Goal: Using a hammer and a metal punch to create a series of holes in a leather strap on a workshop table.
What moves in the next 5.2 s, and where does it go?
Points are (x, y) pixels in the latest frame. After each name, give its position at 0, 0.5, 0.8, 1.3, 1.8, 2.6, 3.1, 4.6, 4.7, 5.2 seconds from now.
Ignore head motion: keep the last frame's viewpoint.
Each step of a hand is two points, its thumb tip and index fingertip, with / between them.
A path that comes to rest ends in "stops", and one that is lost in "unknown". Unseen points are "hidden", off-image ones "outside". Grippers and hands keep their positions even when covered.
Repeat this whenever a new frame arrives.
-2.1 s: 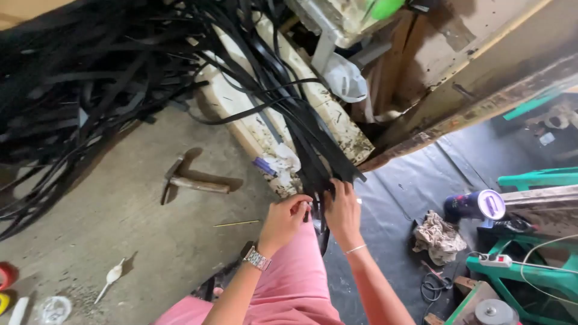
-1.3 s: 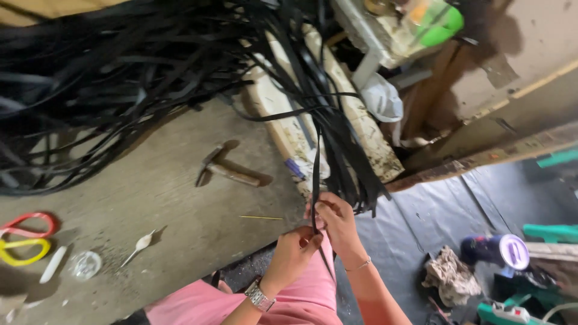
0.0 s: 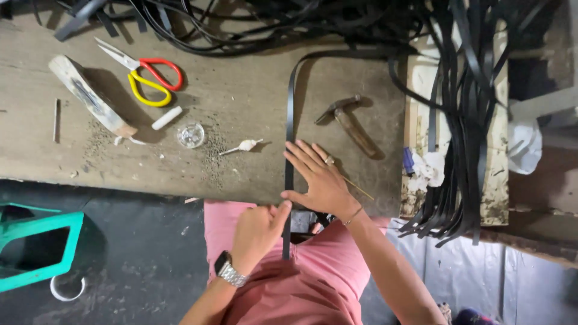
metal punch with white wrapped grip: (247, 145) (249, 143) (263, 150) (271, 151) (271, 148) (279, 155) (279, 156) (284, 162) (285, 163) (287, 168)
left hand: (287, 206)/(274, 232) (249, 151)/(240, 140) (265, 155)/(260, 141) (271, 150)/(274, 142) (269, 147)/(273, 139) (279, 156)/(278, 144) (278, 157)/(277, 145) (285, 163)/(287, 155) (286, 165)/(289, 161) (285, 167)/(293, 165)
right hand: (279, 195)/(283, 152) (278, 199)/(286, 149) (278, 201)/(287, 150) (281, 188)/(289, 148) (284, 184)/(286, 147) (278, 189)/(287, 149) (279, 189)/(285, 152) (278, 192)/(285, 153) (278, 195)/(286, 153) (347, 151)/(349, 134)

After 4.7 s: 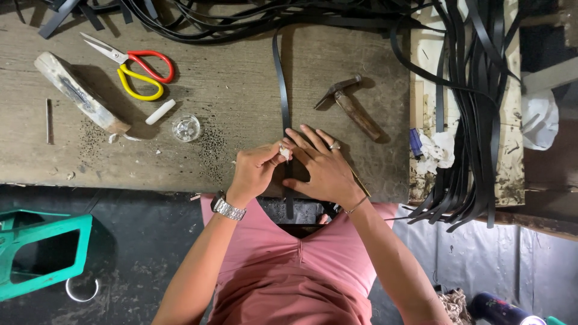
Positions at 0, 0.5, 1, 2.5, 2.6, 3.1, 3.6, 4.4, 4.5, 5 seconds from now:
metal punch with white wrapped grip: (285, 153) (287, 157) (289, 160) (272, 142) (269, 142) (282, 147) (284, 149) (289, 160) stops
hammer with wooden handle: (347, 104) (347, 104) (348, 118) (355, 114) (355, 114) (355, 114) (355, 114) (337, 149) (319, 165) (322, 163)
left hand: (286, 154)/(289, 149) (285, 156)/(293, 154) (289, 162)/(295, 156) (270, 140)/(277, 134) (272, 139)/(274, 126) (280, 149)/(278, 135) (284, 152)/(284, 138) (287, 160)/(292, 158) stops
right hand: (280, 186)/(286, 142) (349, 136)/(351, 118) (341, 139)/(353, 129) (281, 179)/(287, 144) (281, 180)/(285, 144) (282, 183)/(288, 152) (282, 183)/(289, 152) (346, 164)/(346, 161) (330, 183)/(332, 173) (333, 177)/(338, 171)

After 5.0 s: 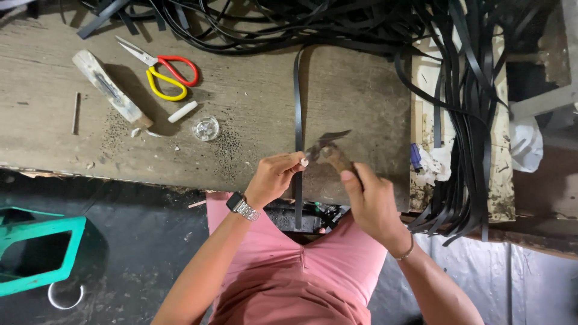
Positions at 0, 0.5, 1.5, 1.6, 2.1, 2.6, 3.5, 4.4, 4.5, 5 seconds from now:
metal punch with white wrapped grip: (303, 162) (301, 157) (296, 148) (297, 149) (304, 159) (305, 162) (303, 158) (295, 148) (296, 149) (302, 155)
hammer with wooden handle: (337, 161) (365, 120) (365, 120) (365, 120) (367, 124) (338, 164) (361, 122) stops
left hand: (300, 164)/(304, 162) (303, 159)/(306, 154) (295, 152)/(294, 140) (295, 154)/(295, 142) (304, 163)/(308, 155) (304, 164)/(307, 155) (305, 162)/(308, 153) (296, 152)/(298, 139) (296, 152)/(298, 139) (302, 157)/(308, 149)
right hand: (344, 176)/(347, 173) (324, 152)/(330, 127) (290, 190)/(301, 155) (291, 189)/(301, 154) (368, 142)/(377, 131) (340, 184)/(349, 184) (339, 149)/(338, 127) (294, 185)/(302, 153) (294, 185)/(302, 153) (343, 143)/(353, 124)

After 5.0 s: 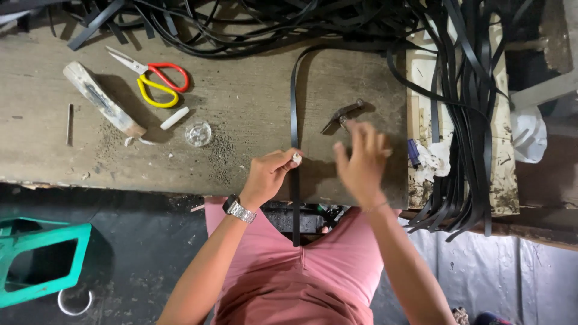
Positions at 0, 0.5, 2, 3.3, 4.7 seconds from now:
metal punch with white wrapped grip: (296, 158) (298, 162) (280, 147) (295, 159) (297, 161)
hammer with wooden handle: (347, 121) (339, 160) (355, 129) stops
left hand: (296, 160)/(302, 152) (296, 164)/(303, 157) (279, 147)/(282, 136) (297, 161)/(300, 153) (297, 164)/(304, 154)
right hand: (338, 143)/(347, 124) (333, 176)/(345, 179) (290, 186)/(295, 157) (308, 172)/(311, 152) (355, 141)/(364, 131)

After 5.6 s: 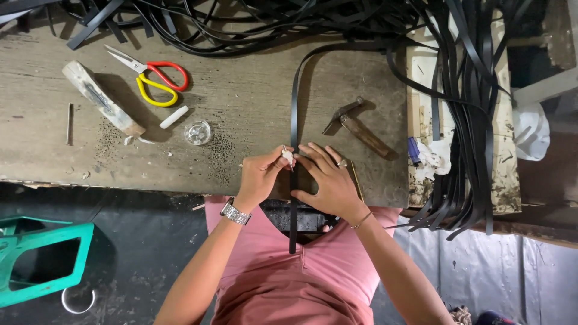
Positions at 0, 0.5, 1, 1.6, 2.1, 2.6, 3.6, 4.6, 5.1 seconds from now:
metal punch with white wrapped grip: (288, 156) (292, 160) (297, 169) (298, 171) (298, 171) (296, 169) (286, 150) (295, 159) (296, 161)
hammer with wooden handle: (355, 126) (355, 126) (355, 126) (333, 168) (329, 167) (355, 127) (355, 127) (355, 127) (344, 145)
left hand: (290, 157)/(292, 146) (292, 163)/(294, 152) (296, 170)/(302, 164) (294, 172)/(302, 161) (293, 172)/(300, 162) (294, 169)/(301, 162) (286, 151)/(287, 140) (292, 161)/(300, 154) (293, 163)/(299, 154)
right hand: (289, 193)/(294, 155) (288, 194)/(294, 155) (334, 153)/(335, 136) (334, 182)/(346, 188) (333, 184)/(343, 175) (320, 159)/(321, 137) (290, 194)/(295, 160) (341, 151)/(341, 135) (345, 163)/(354, 169)

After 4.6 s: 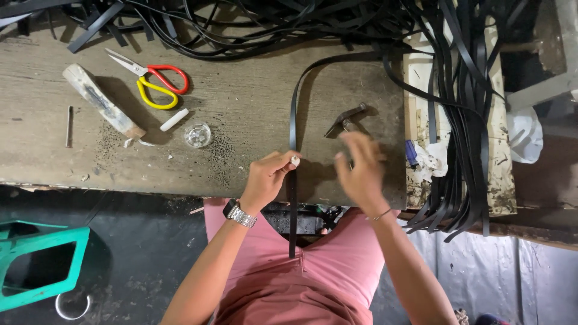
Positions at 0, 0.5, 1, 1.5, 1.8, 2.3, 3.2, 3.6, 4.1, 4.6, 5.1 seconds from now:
hammer with wooden handle: (351, 127) (344, 147) (323, 164) (355, 129) (360, 132) (360, 132) (360, 132) (360, 132) (357, 130) (324, 166) (347, 148)
left hand: (293, 163)/(300, 156) (293, 165)/(299, 156) (293, 165)/(298, 155) (295, 165)/(302, 158) (293, 161)/(297, 151) (287, 153)/(289, 144) (291, 157)/(295, 148) (291, 157)/(296, 149) (294, 163)/(302, 157) stops
right hand: (341, 153)/(340, 138) (345, 165)/(353, 171) (324, 185)/(337, 168) (357, 147)/(364, 129) (289, 182)/(295, 149) (290, 191)/(297, 159) (291, 191)/(296, 159) (291, 191)/(297, 159) (360, 146)/(372, 137) (336, 184)/(341, 181) (356, 165)/(359, 159)

